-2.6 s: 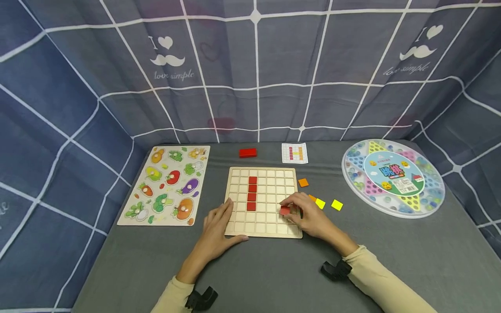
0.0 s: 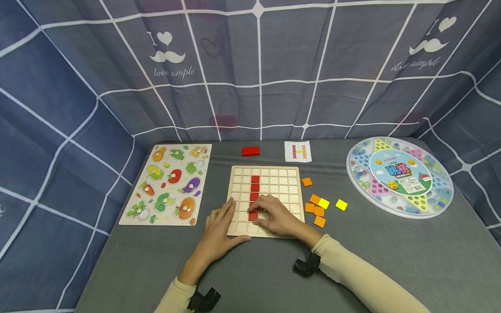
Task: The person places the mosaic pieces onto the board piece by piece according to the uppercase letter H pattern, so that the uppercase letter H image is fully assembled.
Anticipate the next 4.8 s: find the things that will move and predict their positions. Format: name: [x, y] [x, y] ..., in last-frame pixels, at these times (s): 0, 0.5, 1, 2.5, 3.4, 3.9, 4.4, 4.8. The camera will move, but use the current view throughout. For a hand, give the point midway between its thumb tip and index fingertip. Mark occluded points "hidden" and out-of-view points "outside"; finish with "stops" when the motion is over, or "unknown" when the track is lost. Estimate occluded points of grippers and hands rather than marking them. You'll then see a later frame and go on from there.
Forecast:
yellow square tile: [341, 205] [341, 205] hidden [340, 206] [340, 206] [340, 206] [340, 206] [325, 201]

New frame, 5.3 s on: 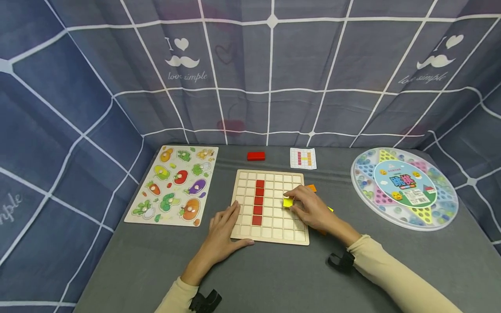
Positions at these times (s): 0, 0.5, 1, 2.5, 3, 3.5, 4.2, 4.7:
yellow square tile: [287, 203] [271, 203] stops
right hand: [287, 203] [269, 204] [266, 203] [266, 203] [276, 206] [315, 208] [327, 210] [327, 210]

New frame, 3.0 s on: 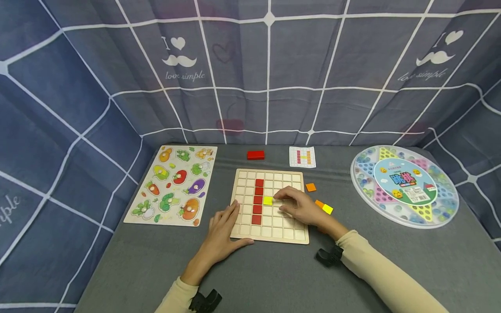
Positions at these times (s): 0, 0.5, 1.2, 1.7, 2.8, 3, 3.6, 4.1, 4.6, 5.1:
yellow square tile: [327, 209] [327, 209] [329, 208] [328, 208] [328, 207] [328, 207] [329, 206] [298, 200] [278, 201] [277, 201]
right hand: [275, 205] [314, 207] [327, 209] [327, 209] [326, 208] [326, 208] [327, 206] [296, 201] [275, 203] [274, 203]

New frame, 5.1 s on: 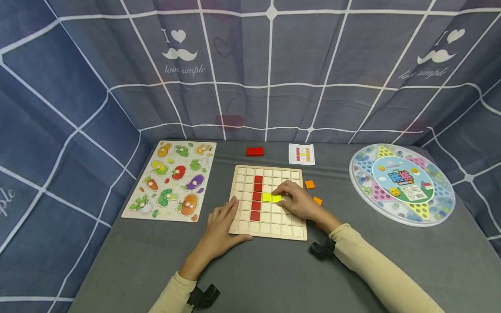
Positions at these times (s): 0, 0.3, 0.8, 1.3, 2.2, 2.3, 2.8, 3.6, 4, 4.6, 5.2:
orange square tile: [309, 184] [309, 184] [309, 184] [309, 184] [310, 184] [310, 184] [310, 185] [310, 186] [310, 186] [299, 184] [287, 182]
right hand: [273, 200] [272, 200] [273, 200] [273, 200] [308, 184] [308, 184] [308, 184] [308, 184] [308, 185] [298, 184] [283, 182]

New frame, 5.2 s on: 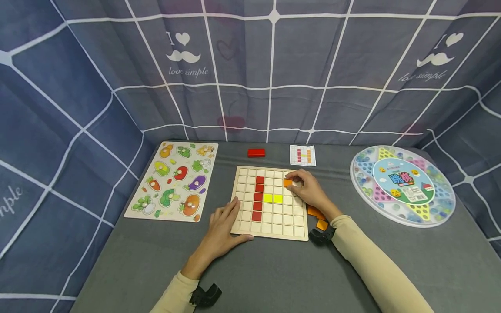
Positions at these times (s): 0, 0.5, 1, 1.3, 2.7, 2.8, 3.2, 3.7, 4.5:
orange square tile: [318, 202] [318, 202] [318, 202] [318, 202] [320, 199] [320, 199] [320, 199] [320, 199] [311, 191]
right hand: [285, 183] [285, 183] [286, 184] [304, 189] [318, 200] [318, 200] [318, 200] [318, 199] [308, 193]

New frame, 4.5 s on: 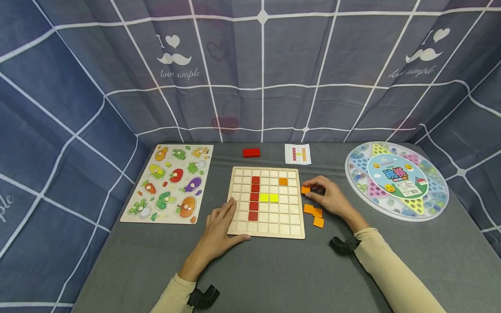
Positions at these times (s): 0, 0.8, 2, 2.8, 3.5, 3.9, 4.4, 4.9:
orange square tile: [306, 190] [284, 190] stops
right hand: [303, 191] [281, 191] [282, 192] [304, 204] [307, 210] stops

